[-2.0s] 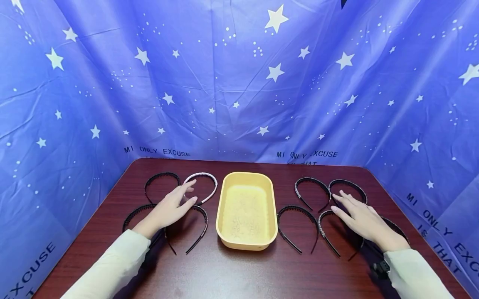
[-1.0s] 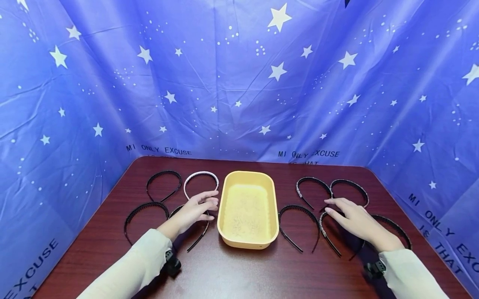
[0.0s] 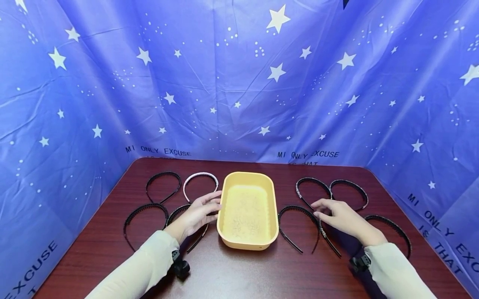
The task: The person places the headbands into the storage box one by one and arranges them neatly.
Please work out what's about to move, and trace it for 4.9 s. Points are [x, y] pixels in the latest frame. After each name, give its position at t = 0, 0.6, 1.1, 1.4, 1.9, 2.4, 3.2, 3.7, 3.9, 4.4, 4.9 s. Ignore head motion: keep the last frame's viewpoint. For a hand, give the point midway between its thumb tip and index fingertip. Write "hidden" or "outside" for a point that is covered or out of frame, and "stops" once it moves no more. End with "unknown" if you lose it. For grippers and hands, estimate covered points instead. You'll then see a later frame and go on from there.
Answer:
thin black toothed headband: [299, 227] [299, 226] [298, 226] [299, 226] [299, 225] [301, 223] [304, 217] [300, 211] [298, 209] [291, 206] [283, 202]
right hand: [317, 212] [311, 211] [310, 212] [311, 210] [313, 208] [316, 206] [319, 201] [316, 196] [313, 194] [306, 189] [298, 186]

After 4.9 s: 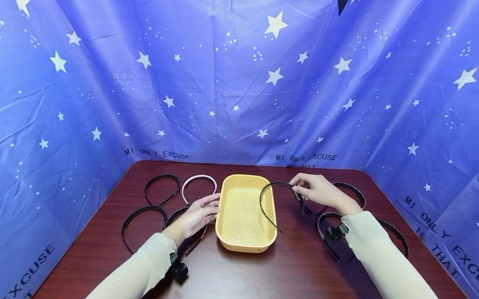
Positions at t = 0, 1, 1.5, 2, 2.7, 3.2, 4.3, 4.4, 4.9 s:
thin black toothed headband: [281, 204] [262, 201] [252, 199] [246, 202] [243, 210] [243, 212] [243, 213] [244, 217] [245, 218]
right hand: [296, 188] [276, 187] [269, 186] [263, 189] [260, 196] stops

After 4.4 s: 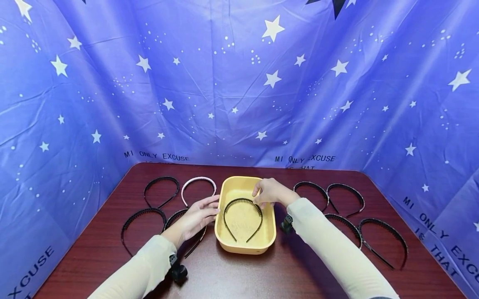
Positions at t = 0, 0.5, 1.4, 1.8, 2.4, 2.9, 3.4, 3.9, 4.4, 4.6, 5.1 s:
right hand: [257, 201] [257, 199] [268, 195] [275, 195] [290, 195] [305, 196] [320, 201] [331, 206] [342, 213] [346, 215] [355, 220]

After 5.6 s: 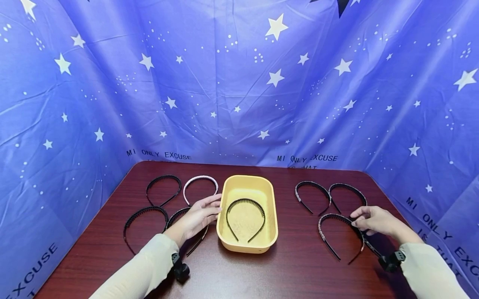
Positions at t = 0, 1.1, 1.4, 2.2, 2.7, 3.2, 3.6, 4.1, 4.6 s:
black headband with beaded sides: [341, 236] [342, 235] [342, 236] [340, 233] [336, 229] [330, 224] [325, 223] [317, 218] [307, 215]
right hand: [360, 222] [358, 222] [358, 221] [356, 220] [352, 216] [346, 211] [340, 209] [331, 204] [320, 197]

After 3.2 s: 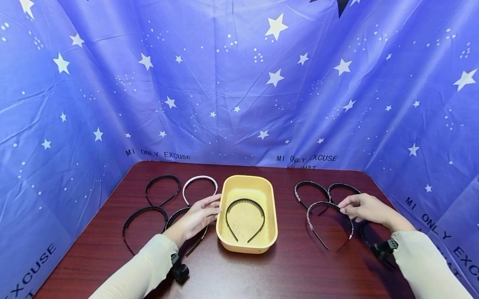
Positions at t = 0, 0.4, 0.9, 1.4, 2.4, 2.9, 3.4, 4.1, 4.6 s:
black headband with beaded sides: [330, 224] [325, 223] [316, 218] [306, 215] [280, 211] [268, 213] [259, 214] [251, 215] [248, 215]
right hand: [346, 211] [340, 209] [330, 204] [320, 197] [294, 193] [282, 195] [272, 196] [265, 197] [263, 197]

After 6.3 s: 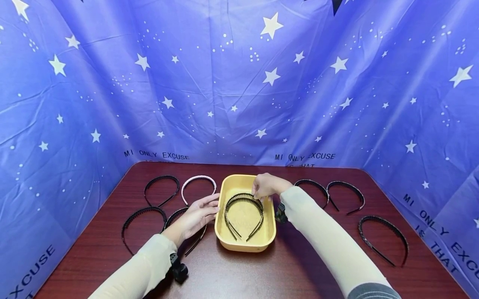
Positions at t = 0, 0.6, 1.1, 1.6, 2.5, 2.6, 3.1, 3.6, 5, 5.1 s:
right hand: [259, 199] [259, 200] [259, 200] [258, 200] [258, 200] [258, 200] [257, 199] [257, 197] [271, 191] [274, 191]

